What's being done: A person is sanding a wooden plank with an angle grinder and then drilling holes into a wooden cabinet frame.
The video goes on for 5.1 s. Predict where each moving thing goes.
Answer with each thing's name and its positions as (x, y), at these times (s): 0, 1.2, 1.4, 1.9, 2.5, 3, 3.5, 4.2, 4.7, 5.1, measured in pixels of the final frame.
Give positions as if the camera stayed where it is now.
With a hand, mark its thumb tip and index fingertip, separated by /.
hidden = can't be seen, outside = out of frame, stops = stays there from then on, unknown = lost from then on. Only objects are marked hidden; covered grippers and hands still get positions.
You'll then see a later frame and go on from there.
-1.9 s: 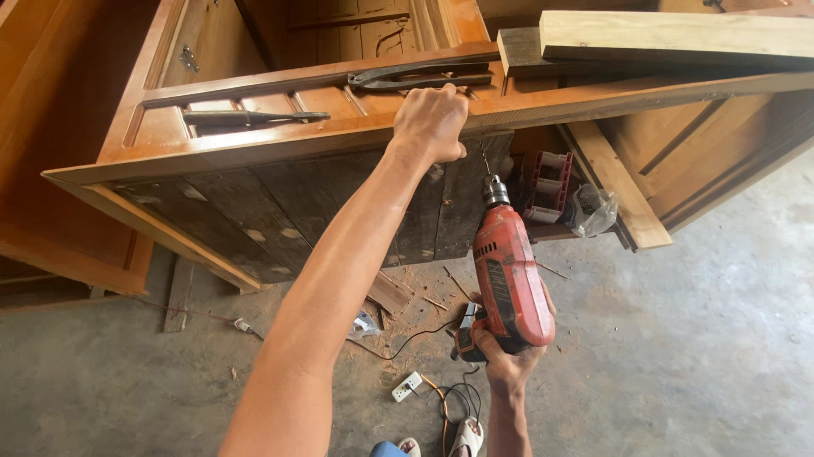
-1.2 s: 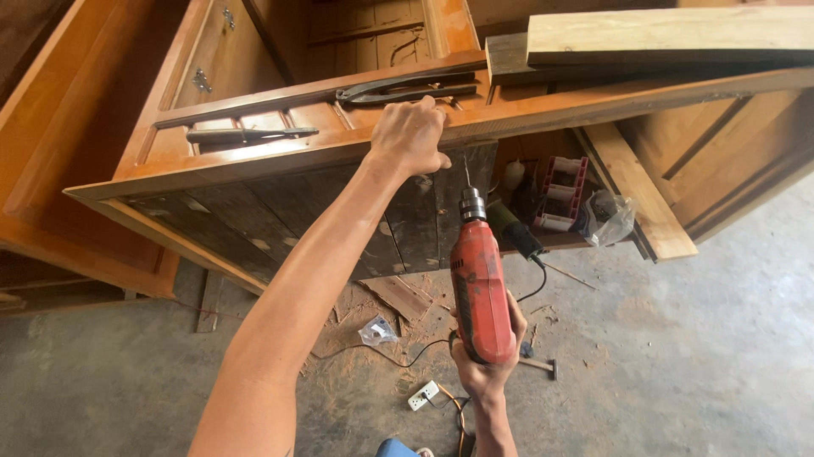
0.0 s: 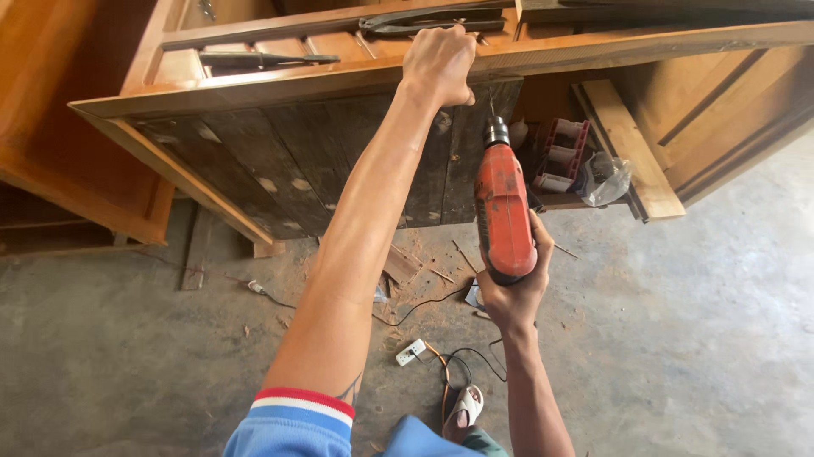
left hand: (475, 105)/(459, 56) (470, 109)/(448, 74) (468, 109)/(447, 73) (469, 107)/(449, 78) (468, 105)/(452, 67) (466, 101)/(453, 76) (468, 105)/(452, 78) (466, 104)/(450, 77) (459, 99)/(452, 80) (458, 98)/(454, 80)
right hand: (487, 264)/(531, 216) (478, 263)/(516, 221) (475, 265)/(516, 218) (473, 259)/(514, 214) (475, 263)/(521, 216) (473, 261)/(522, 221) (472, 264)/(513, 224) (477, 265)/(525, 226) (477, 261)/(524, 217) (477, 257)/(516, 218)

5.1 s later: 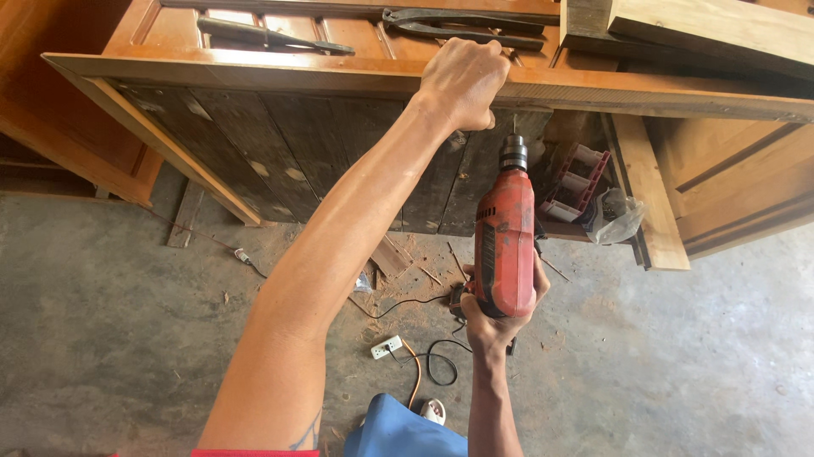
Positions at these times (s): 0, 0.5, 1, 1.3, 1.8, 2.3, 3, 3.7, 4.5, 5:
red electric drill: (506, 240) (503, 237) (503, 233) (504, 231) (503, 228) (505, 227) (503, 230) (503, 224) (640, 332) (675, 229)
left hand: (482, 112)/(481, 93) (485, 115)/(480, 93) (483, 114)/(481, 93) (484, 115)/(482, 93) (486, 111)/(482, 89) (491, 119)/(486, 82) (490, 121)/(477, 90) (494, 120)/(480, 81) (500, 120)/(477, 80) (479, 124)/(476, 72)
right hand: (471, 293)/(520, 260) (471, 291)/(523, 254) (473, 290)/(526, 249) (472, 287)/(524, 247) (473, 286)/(524, 245) (475, 284)/(527, 243) (475, 288)/(525, 245) (477, 284)/(528, 241) (610, 369)/(633, 332) (672, 231)/(671, 234)

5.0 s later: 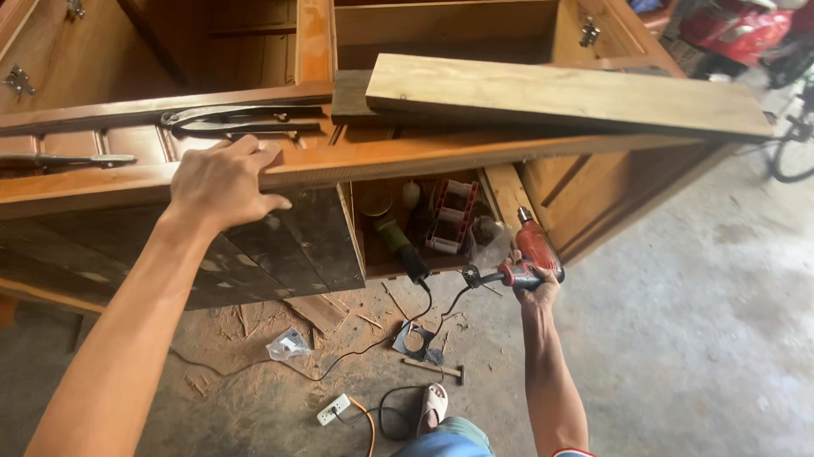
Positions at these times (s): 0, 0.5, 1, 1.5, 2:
red electric drill: (534, 254) (534, 225) (527, 227) stops
left hand: (285, 207)/(273, 157) (290, 208)/(281, 158) (295, 205)/(282, 161) (301, 195)/(294, 162) (304, 202)/(294, 161)
right hand: (528, 259)/(529, 260) (534, 223)/(532, 229) (362, 254)/(398, 216) (295, 241)/(360, 210) (324, 232)/(359, 219)

